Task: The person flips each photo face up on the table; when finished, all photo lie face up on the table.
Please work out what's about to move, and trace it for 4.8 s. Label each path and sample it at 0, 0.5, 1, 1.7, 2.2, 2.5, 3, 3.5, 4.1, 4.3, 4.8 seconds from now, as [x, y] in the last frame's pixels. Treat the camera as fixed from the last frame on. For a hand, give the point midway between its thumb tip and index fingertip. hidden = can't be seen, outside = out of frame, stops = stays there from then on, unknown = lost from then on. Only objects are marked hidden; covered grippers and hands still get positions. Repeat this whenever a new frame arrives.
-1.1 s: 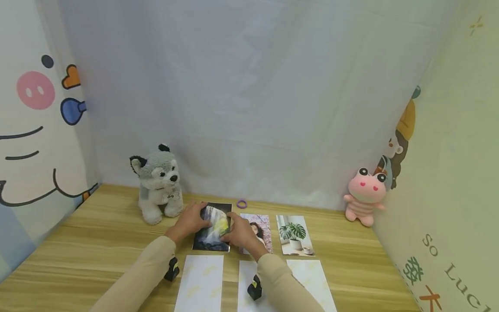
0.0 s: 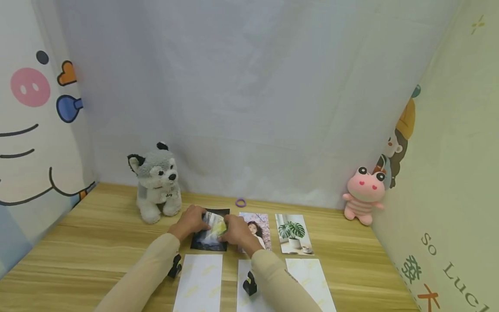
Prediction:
left hand: [207, 216] [208, 216] [209, 217] [243, 230] [279, 267] [291, 283] [298, 295] [296, 297] [295, 297] [295, 297] [299, 296]
right hand: [220, 228] [220, 228] [229, 215] [262, 214] [289, 229] [301, 240] [308, 253] [308, 252] [307, 254] [306, 255] [309, 250]

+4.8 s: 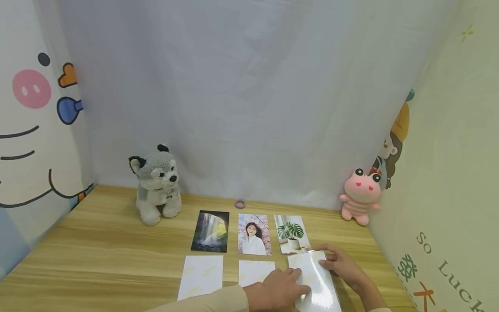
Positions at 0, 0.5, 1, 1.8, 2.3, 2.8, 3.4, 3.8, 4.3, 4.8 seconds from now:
jungle tree photo: [314, 282] [317, 266] [310, 258] [306, 251] [308, 250] [308, 248] [303, 243] [301, 242] [301, 247] [298, 259]
left hand: [299, 296] [313, 281] [311, 266] [303, 257] [301, 252] [299, 247] [298, 235] [296, 232] [297, 235] [297, 228]
right hand: [309, 250] [316, 235] [312, 231] [308, 227] [310, 227] [310, 228] [310, 232] [308, 234] [308, 237] [305, 240]

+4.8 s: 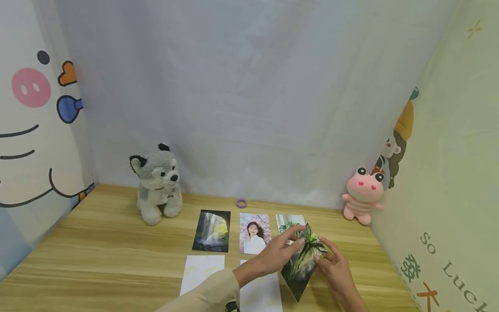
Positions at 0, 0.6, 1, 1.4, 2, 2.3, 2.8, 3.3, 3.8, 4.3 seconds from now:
jungle tree photo: [302, 262] [298, 272] [299, 273] [300, 267] [304, 269] [307, 275] [311, 280] [314, 285] [316, 288] [316, 289]
left hand: [300, 228] [293, 237] [292, 238] [289, 233] [290, 237] [290, 244] [290, 254] [291, 260] stops
right hand: [307, 240] [302, 242] [305, 244] [309, 246] [313, 264] [315, 268] [317, 269] stops

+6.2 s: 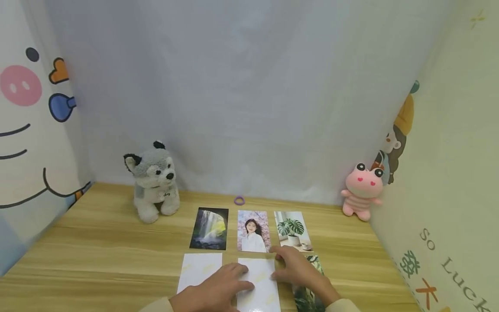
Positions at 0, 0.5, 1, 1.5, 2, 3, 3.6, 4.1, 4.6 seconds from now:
red parrot photo: [258, 286] [258, 286] [258, 286] [258, 286] [259, 286] [260, 284] [266, 273] [265, 262] [262, 254]
left hand: [246, 293] [245, 294] [246, 295] [246, 295] [246, 295] [249, 292] [269, 275] [274, 277] [267, 263]
right hand: [266, 257] [262, 258] [261, 258] [260, 256] [261, 248] [260, 250] [269, 235] [273, 229] [271, 225]

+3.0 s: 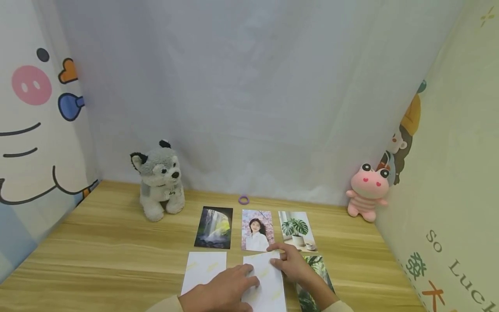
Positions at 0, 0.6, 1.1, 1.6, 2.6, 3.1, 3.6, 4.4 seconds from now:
red parrot photo: [264, 283] [270, 272] [270, 260] [268, 253] [269, 247] [269, 250] [267, 248] [266, 247]
left hand: [253, 291] [273, 275] [278, 276] [271, 262] [266, 248] [267, 244] [263, 233] [258, 227]
right hand: [264, 249] [273, 235] [277, 229] [275, 224] [278, 223] [280, 220] [279, 230] [276, 230]

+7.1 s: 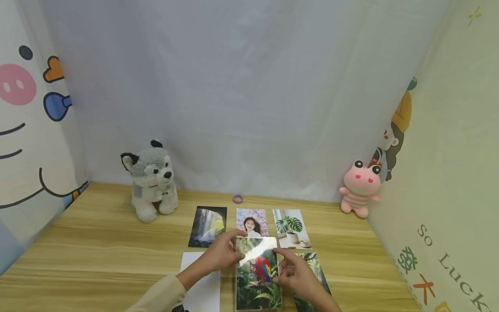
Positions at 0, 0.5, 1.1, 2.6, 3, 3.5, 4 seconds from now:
red parrot photo: [258, 272] [258, 280] [258, 285] stops
left hand: [245, 240] [245, 246] [244, 256] [225, 248] [211, 266] [197, 287] [196, 290]
right hand: [268, 256] [268, 264] [266, 273] [259, 256] [242, 248] [222, 251] [216, 252]

